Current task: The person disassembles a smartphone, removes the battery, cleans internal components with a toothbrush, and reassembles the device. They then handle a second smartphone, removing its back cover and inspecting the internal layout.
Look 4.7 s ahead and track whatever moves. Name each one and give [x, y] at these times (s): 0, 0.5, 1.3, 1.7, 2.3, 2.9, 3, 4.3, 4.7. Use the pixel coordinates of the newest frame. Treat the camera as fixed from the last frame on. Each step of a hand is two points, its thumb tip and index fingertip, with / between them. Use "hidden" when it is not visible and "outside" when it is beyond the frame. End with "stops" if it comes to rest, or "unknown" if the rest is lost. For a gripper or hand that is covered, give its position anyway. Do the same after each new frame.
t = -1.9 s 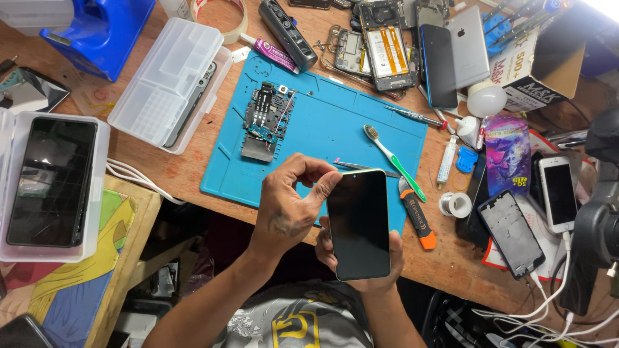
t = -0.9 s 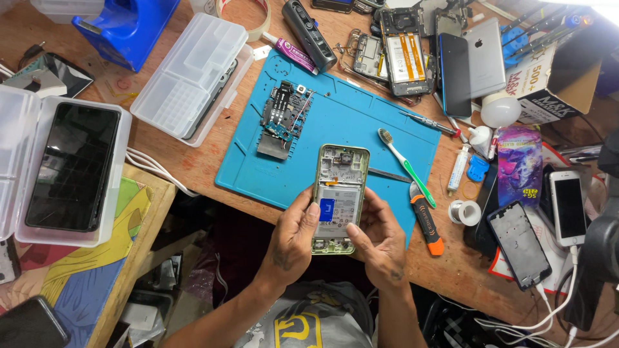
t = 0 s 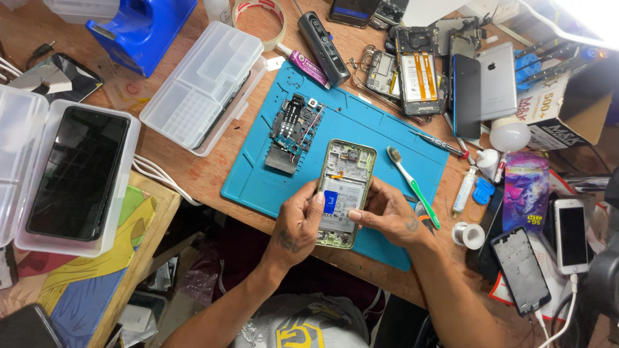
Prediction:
green-framed smartphone with blue battery tab: [343, 194] [346, 184] [353, 175] [354, 175] [354, 175] [352, 174] [334, 169] [223, 64] [223, 65]
clear plastic box with hinged lid: [203, 88] [203, 88] [203, 88] [203, 88] [203, 88] [206, 73] [200, 73] [196, 49] [198, 50]
left hand: [323, 192]/[337, 179] [324, 187]/[339, 168] [335, 200]/[335, 166] [336, 201]/[337, 167] [259, 126]/[243, 109] [179, 116]/[164, 80] [175, 109]/[161, 78] [190, 96]/[163, 68] [191, 97]/[165, 68]
right hand: [351, 215]/[342, 184] [360, 204]/[349, 177] [358, 214]/[355, 169] [356, 216]/[355, 166] [366, 195]/[357, 167] [360, 193]/[357, 169] [347, 192]/[350, 154] [201, 123]/[214, 66] [203, 139]/[207, 81]

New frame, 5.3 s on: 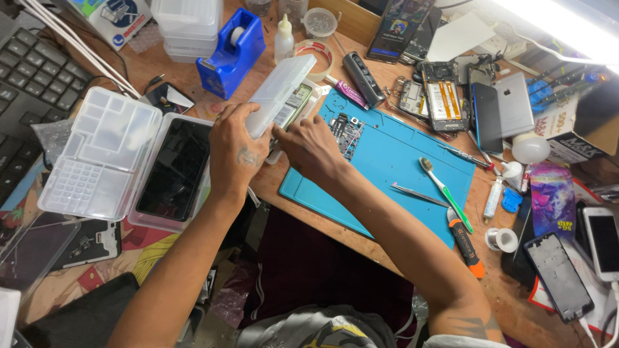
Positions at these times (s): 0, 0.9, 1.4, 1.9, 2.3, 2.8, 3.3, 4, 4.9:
clear plastic box with hinged lid: [282, 96] [277, 96] [265, 99] [250, 102] stops
black smartphone with exposed flex cable: [174, 169] [174, 169] [174, 169] [150, 159] [148, 157] [127, 153] [105, 144] [73, 145] [409, 189]
left hand: [270, 126]/[256, 107] [267, 137]/[251, 109] [271, 140]/[249, 115] [133, 189]/[117, 167] [152, 211]/[123, 176] [114, 201]/[107, 180] [88, 186]/[79, 174] [58, 185]/[47, 175] [409, 227]/[401, 199]
right hand: [289, 149]/[277, 127] [292, 134]/[279, 129] [374, 169]/[369, 159] [426, 187]/[426, 179] [416, 194]/[417, 185] [417, 195]/[419, 186] [418, 194]/[419, 185] [416, 195]/[417, 184] [431, 218]/[404, 181]

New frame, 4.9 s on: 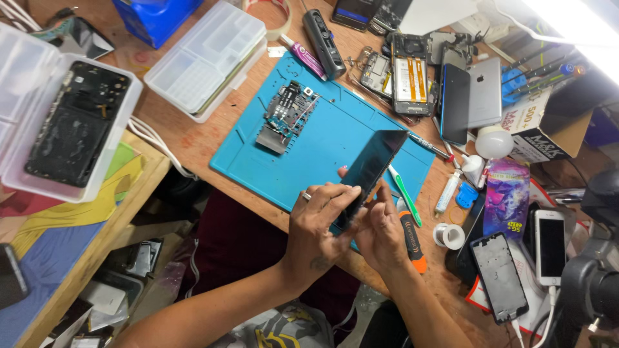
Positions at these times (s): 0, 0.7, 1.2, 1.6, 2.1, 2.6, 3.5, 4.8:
black smartphone with exposed flex cable: [369, 176] [367, 176] [368, 177] [364, 179] [341, 178] [328, 180] [343, 181] [350, 189]
green and white toothbrush: [401, 189] [401, 189] [401, 189] [401, 189] [401, 189] [401, 189] [426, 149] [419, 158]
metal tweezers: [348, 186] [348, 186] [348, 186] [348, 186] [359, 179] [368, 173] [410, 162] [402, 166]
left hand: [360, 218]/[355, 188] [357, 231]/[342, 184] [353, 233]/[338, 180] [364, 227]/[347, 175] [332, 201]/[340, 201] [308, 189]/[326, 170] [324, 182]/[337, 158] [327, 215]/[326, 203]
right hand: [385, 210]/[364, 167] [395, 181]/[359, 160] [400, 179]/[357, 163] [389, 195]/[362, 167] [355, 204]/[360, 173] [373, 185]/[381, 170] [413, 177]/[418, 171] [408, 178]/[414, 175]

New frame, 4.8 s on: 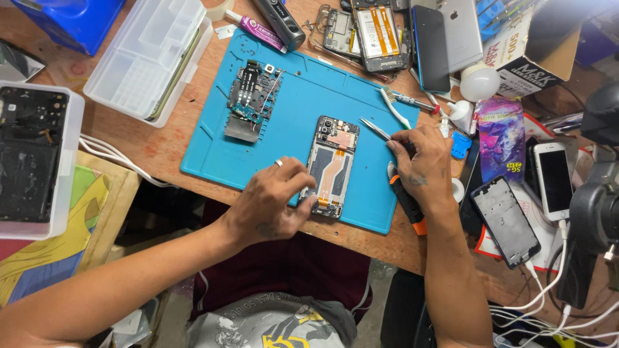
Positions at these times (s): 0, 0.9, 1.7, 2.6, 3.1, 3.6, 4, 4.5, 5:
metal tweezers: [380, 132] [379, 125] [367, 122] stops
left hand: [309, 199]/[307, 187] [310, 213]/[308, 193] [312, 212]/[307, 189] stops
right hand: [390, 143]/[395, 138] [390, 143]/[396, 136] [426, 152]/[431, 141] [343, 201]/[346, 195] [347, 156]/[351, 153] [343, 146]/[343, 141] [343, 148]/[344, 142] [349, 201]/[348, 193] [349, 157]/[353, 155]

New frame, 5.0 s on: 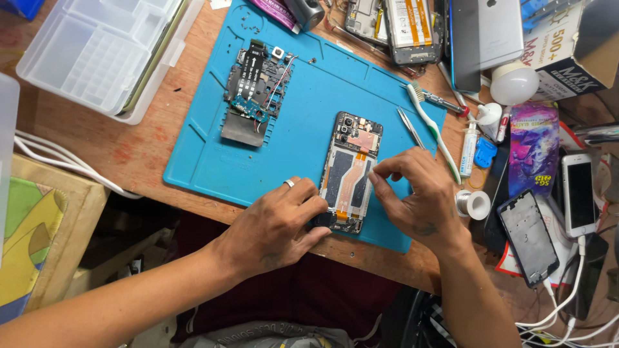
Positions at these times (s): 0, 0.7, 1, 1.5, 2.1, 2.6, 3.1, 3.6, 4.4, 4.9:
left hand: [323, 235]/[322, 210] [322, 237]/[318, 212] [321, 238]/[317, 215] [315, 246]/[309, 218] [320, 241]/[313, 218] [323, 238]/[315, 217] [323, 237]/[315, 218] [322, 238]/[314, 218] [320, 239]/[320, 213] [324, 228]/[323, 203]
right hand: [373, 176]/[379, 175] [359, 233]/[359, 225] [355, 233]/[355, 226] [349, 240]/[361, 243] [352, 239]/[364, 240] [350, 235]/[363, 240] [355, 236]/[362, 235] [367, 243]/[347, 224] [380, 235]/[362, 223] [380, 183]/[387, 157]

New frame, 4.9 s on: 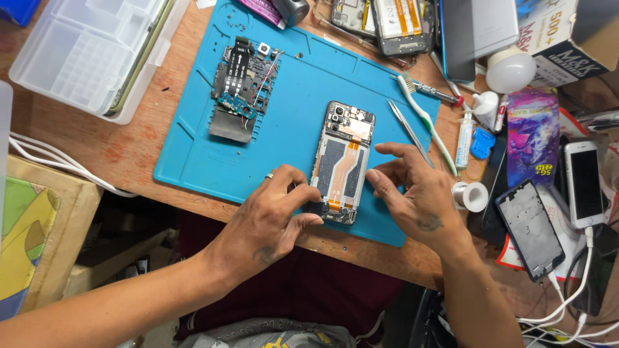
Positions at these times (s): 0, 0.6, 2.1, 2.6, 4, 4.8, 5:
black smartphone with exposed flex cable: [341, 162] [379, 143] [428, 140] [422, 145] [414, 154] [409, 158] [411, 164]
left hand: [318, 221]/[315, 197] [351, 236]/[365, 218] [459, 174]/[434, 84] [447, 181]/[428, 96] [425, 200]/[413, 113] [438, 197]/[418, 117] [455, 235]/[421, 118]
right hand: [373, 177]/[380, 150] [368, 191]/[380, 124] [403, 205]/[400, 183] [404, 201]/[400, 144] [404, 204]/[396, 144] [393, 189]/[391, 135] [404, 188]/[387, 133]

